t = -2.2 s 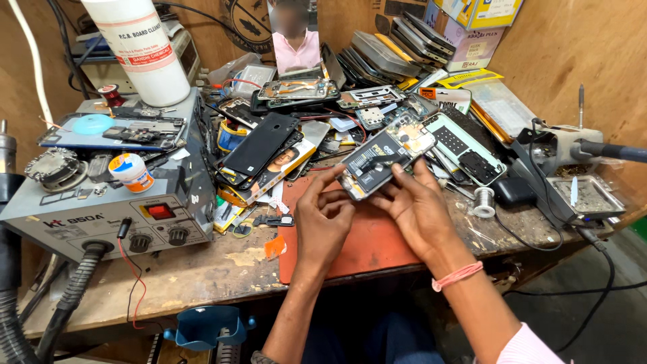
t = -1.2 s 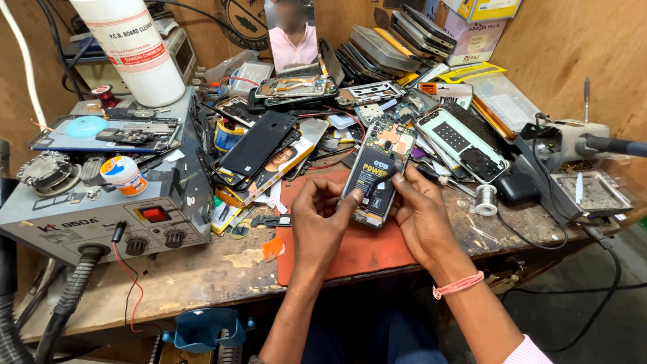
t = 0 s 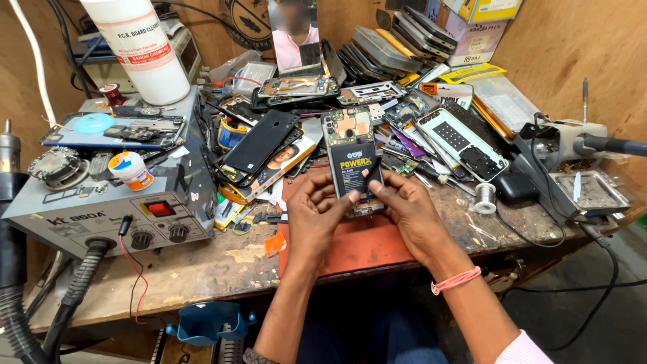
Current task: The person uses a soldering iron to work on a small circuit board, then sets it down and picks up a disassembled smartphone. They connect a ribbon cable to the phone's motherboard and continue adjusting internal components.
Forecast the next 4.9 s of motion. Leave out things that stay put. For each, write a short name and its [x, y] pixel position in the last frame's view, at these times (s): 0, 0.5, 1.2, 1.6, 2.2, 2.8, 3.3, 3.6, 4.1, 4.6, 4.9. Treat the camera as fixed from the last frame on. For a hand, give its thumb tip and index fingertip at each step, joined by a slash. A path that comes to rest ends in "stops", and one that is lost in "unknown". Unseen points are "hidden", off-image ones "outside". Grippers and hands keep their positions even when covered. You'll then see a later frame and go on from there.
disassembled smartphone: [354, 162] [355, 162] [362, 165] [363, 164] [363, 164] [369, 159] [372, 166] [354, 177] [327, 185] [332, 188] [335, 188]
black phone battery: [356, 172] [357, 173] [364, 172] [365, 171] [366, 172] [371, 168] [375, 173] [359, 185] [330, 190] [333, 193] [336, 193]
left hand: [355, 196]/[343, 177] [365, 204]/[344, 179] [369, 211]/[351, 176] [360, 203]/[349, 172] [352, 198]/[348, 170] [365, 202]/[351, 163] [355, 197]/[342, 163] [338, 180]/[339, 184] [307, 177]/[308, 181] [317, 180]/[309, 171] [322, 181]/[309, 169]
right hand: [373, 183]/[361, 179] [374, 187]/[363, 177] [377, 182]/[370, 174] [375, 188]/[372, 170] [378, 187]/[372, 167] [403, 163]/[369, 166] [406, 164]/[376, 166] [385, 176]/[360, 181] [383, 181]/[369, 176] [466, 134]/[457, 131] [397, 147]/[394, 138]

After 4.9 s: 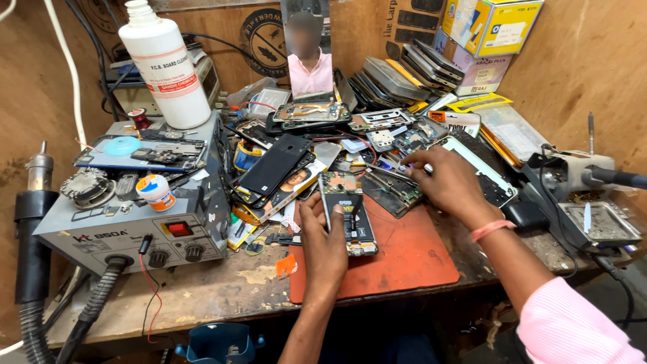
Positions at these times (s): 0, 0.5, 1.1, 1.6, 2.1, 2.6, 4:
disassembled smartphone: [349, 212] [350, 212] [349, 208] [346, 203] stops
thin metal pry tool: [419, 167] [403, 139] [415, 178] [411, 195] [416, 204] [415, 201] [349, 253]
left hand: [336, 205]/[324, 193] [339, 206]/[326, 192] [359, 214]/[328, 188] [365, 219]/[328, 185] [365, 225]/[325, 184] [355, 217]/[326, 184] [333, 210]/[329, 194]
right hand: [409, 173]/[406, 164] [398, 142]/[398, 140] [427, 171]/[420, 171] [417, 194]/[414, 182] [414, 203]/[416, 184] [410, 201]/[409, 184] [357, 261]/[340, 236]

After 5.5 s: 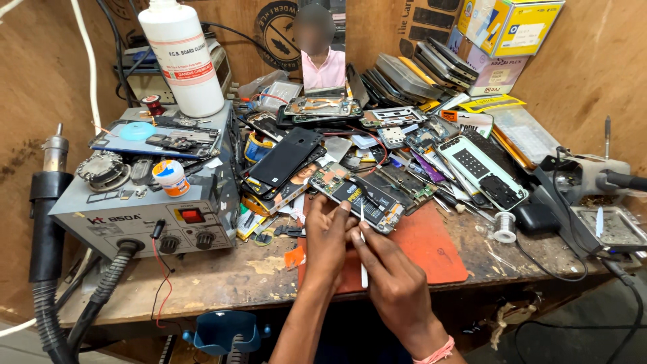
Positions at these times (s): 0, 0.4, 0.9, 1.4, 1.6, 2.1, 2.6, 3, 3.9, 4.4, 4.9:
thin metal pry tool: [363, 246] [405, 229] [410, 222] [395, 219] [400, 220] [403, 218] [404, 221] [407, 221] [400, 223] stops
left hand: [346, 202]/[341, 191] [344, 201]/[333, 187] [335, 195]/[341, 189] [359, 213]/[333, 182] [363, 212]/[345, 182] [362, 213]/[347, 182] [362, 214]/[348, 183] [363, 212]/[349, 183] [371, 213]/[352, 188] [368, 214]/[350, 187] [357, 204]/[353, 189]
right hand: [371, 257]/[355, 231] [389, 229]/[386, 211] [419, 224]/[408, 208] [397, 223]/[396, 213] [400, 224]/[400, 216] [401, 219]/[405, 213] [400, 224]/[403, 215] [399, 221]/[408, 216] [392, 222]/[398, 217] [397, 230]/[407, 221] [393, 228]/[403, 222]

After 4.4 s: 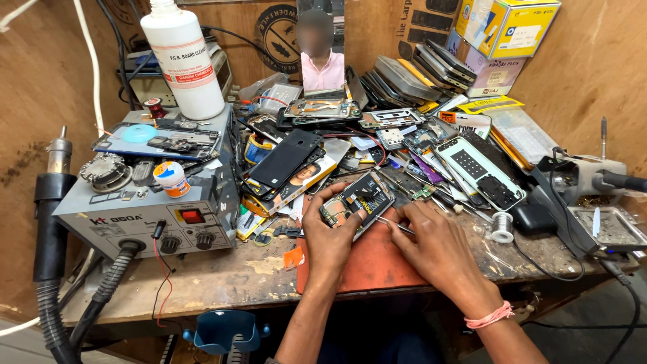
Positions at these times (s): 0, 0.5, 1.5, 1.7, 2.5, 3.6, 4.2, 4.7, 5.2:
disassembled smartphone: [357, 204] [359, 205] [359, 199] [362, 204] [365, 204] [366, 202] [361, 202] [356, 198] [369, 181]
black phone battery: [365, 197] [367, 198] [367, 191] [371, 196] [375, 195] [369, 198] [363, 197] [357, 193] [371, 177]
thin metal pry tool: [400, 226] [397, 225] [398, 218] [398, 221] [405, 211] [401, 220] [431, 210] [464, 224] [464, 224]
left hand: [364, 213]/[347, 187] [354, 203]/[350, 189] [342, 192]/[341, 183] [350, 198]/[346, 185] [350, 197]/[352, 190] [380, 219]/[352, 193] [370, 212]/[339, 185] [367, 201]/[324, 182] [379, 202]/[347, 182]
right hand: [394, 230]/[403, 221] [389, 228]/[399, 222] [391, 215]/[396, 214] [392, 219]/[400, 215] [394, 209]/[397, 209] [391, 219]/[396, 215] [418, 212]/[417, 202] [373, 196]/[366, 210] [385, 190]/[377, 189]

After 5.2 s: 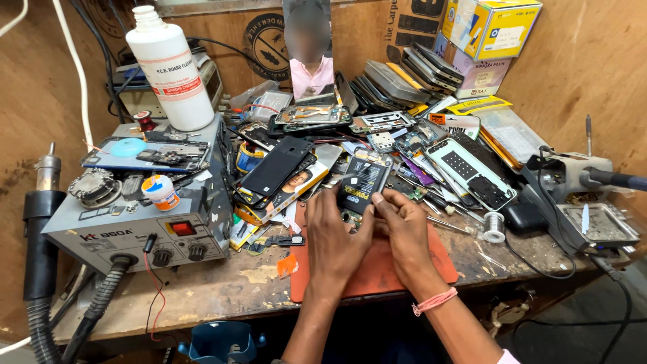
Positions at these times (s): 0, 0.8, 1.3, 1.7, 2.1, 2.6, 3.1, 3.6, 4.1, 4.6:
disassembled smartphone: [361, 187] [370, 193] [372, 195] [376, 194] [376, 195] [372, 208] [376, 201] stops
black phone battery: [362, 183] [371, 187] [373, 190] [376, 189] [377, 189] [346, 190] [327, 193] [297, 193] [281, 185] [272, 164]
left hand: [371, 208]/[338, 188] [375, 209]/[348, 173] [373, 211]/[358, 186] [373, 217]/[357, 187] [374, 215]/[362, 192] [335, 197]/[335, 186] [313, 197]/[315, 192] [296, 199]/[287, 195] [289, 195]/[273, 188] [276, 176]/[273, 166]
right hand: [377, 196]/[369, 194] [381, 198]/[372, 196] [383, 201]/[378, 198] [381, 206]/[378, 199] [381, 205]/[378, 200] [380, 208]/[375, 200] [392, 203]/[388, 201] [400, 207]/[399, 199] [399, 206]/[394, 195] [404, 200]/[395, 195]

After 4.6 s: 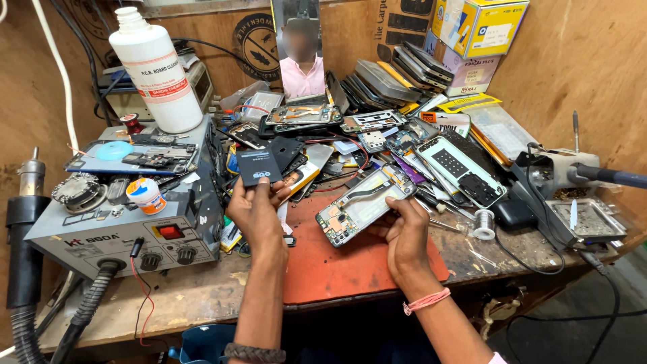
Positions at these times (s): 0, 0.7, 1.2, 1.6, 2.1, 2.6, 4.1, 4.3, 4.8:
disassembled smartphone: [365, 204] [368, 202] [365, 205] [361, 210] [366, 204] [361, 207] [336, 202] stops
black phone battery: [259, 167] [238, 181] stops
left hand: [264, 178]/[261, 169] [252, 180]/[244, 176] [258, 182]/[238, 194] [269, 182]/[241, 188] [326, 192]/[326, 185] [342, 214]/[326, 190] [320, 205]/[304, 185] stops
right hand: [392, 199]/[383, 194] [394, 208]/[391, 191] [404, 194]/[390, 176] [404, 194]/[384, 182] [414, 191]/[392, 175] [408, 192]/[396, 187] [421, 190]/[384, 180] [409, 190]/[394, 173] [400, 177]/[397, 174]

